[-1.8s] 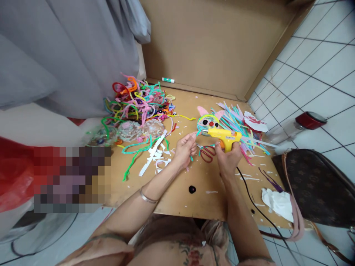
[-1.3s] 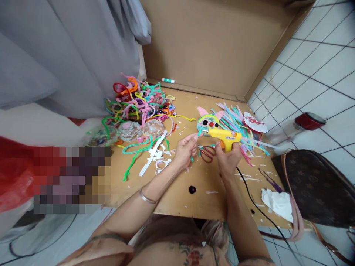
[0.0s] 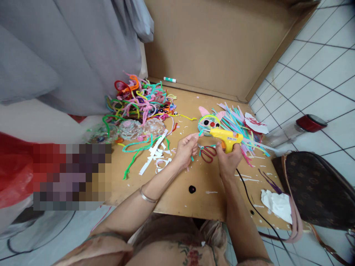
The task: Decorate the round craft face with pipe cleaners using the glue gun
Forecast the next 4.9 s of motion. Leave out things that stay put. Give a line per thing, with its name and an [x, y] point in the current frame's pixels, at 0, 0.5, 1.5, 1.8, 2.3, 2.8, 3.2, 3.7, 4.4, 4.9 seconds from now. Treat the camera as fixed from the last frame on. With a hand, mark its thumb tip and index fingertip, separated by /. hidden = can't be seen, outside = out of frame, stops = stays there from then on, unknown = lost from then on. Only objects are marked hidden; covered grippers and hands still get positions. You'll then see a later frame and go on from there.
left hand: [202, 134]/[203, 137] [202, 137]/[200, 131] [199, 134]/[193, 130] stops

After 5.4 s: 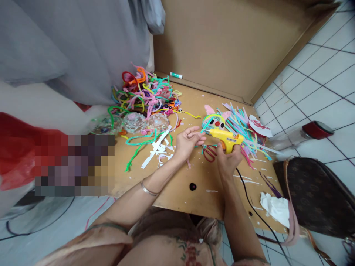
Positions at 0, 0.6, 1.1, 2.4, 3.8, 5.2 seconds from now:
yellow hot glue gun: [227, 137] [230, 138] [230, 138] [220, 139] stops
teal pipe cleaner: [203, 129] [202, 130] [197, 130] [192, 123] stops
left hand: [204, 133]/[199, 129] [204, 133]/[200, 129] [199, 133]/[198, 131] [197, 125]/[191, 125] [198, 125]/[192, 125] [196, 127]/[193, 127]

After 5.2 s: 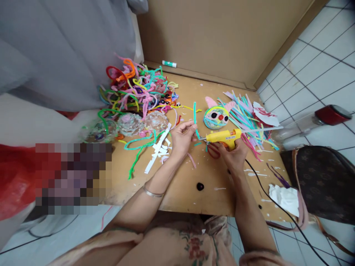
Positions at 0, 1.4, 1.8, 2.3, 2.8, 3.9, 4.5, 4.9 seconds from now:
yellow hot glue gun: [225, 137] [226, 135] [225, 135] [226, 135] [225, 135] [256, 157] [260, 161] [260, 161]
teal pipe cleaner: [195, 122] [195, 122] [195, 122] [195, 122] [195, 122] [198, 126] [210, 124] [216, 134]
left hand: [198, 125]/[195, 124] [198, 124]/[195, 124] [198, 124]/[195, 124] [199, 124]/[195, 124] [198, 125]/[196, 125] [202, 129]/[197, 129] [203, 131]/[203, 131] [206, 135]/[207, 136]
right hand: [219, 142]/[226, 144] [220, 143]/[226, 143] [220, 143]/[225, 141] [220, 142]/[226, 144] [219, 143]/[225, 143] [250, 161]/[256, 163] [252, 146]/[248, 145] [228, 138]/[223, 140]

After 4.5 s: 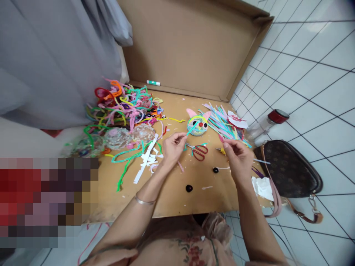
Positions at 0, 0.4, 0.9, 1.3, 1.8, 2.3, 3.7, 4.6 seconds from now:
teal pipe cleaner: [191, 130] [196, 137] [195, 142] [210, 127] [215, 121] [217, 125] [213, 128] [204, 120]
left hand: [186, 137]/[187, 136] [189, 139]/[190, 140] [191, 143]/[194, 142] [194, 133]/[189, 124] [202, 133]/[203, 117] [194, 136]/[198, 122] [199, 136]/[199, 124] [201, 132]/[197, 116]
right hand: [225, 143]/[223, 144] [206, 139]/[202, 141] [200, 139]/[198, 145] [218, 133]/[214, 134] [219, 122]/[220, 124] [215, 127]/[217, 129] [213, 128]/[214, 132] [208, 128]/[206, 129]

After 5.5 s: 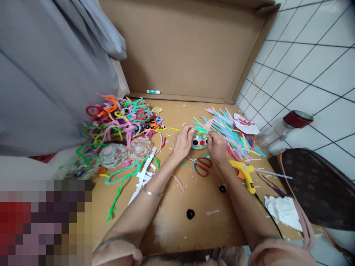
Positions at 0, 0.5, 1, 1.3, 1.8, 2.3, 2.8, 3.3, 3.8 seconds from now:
left hand: [193, 129]/[195, 132] [193, 133]/[195, 136] [187, 136]/[189, 139] [187, 137]/[188, 139] [187, 138]/[187, 137] stops

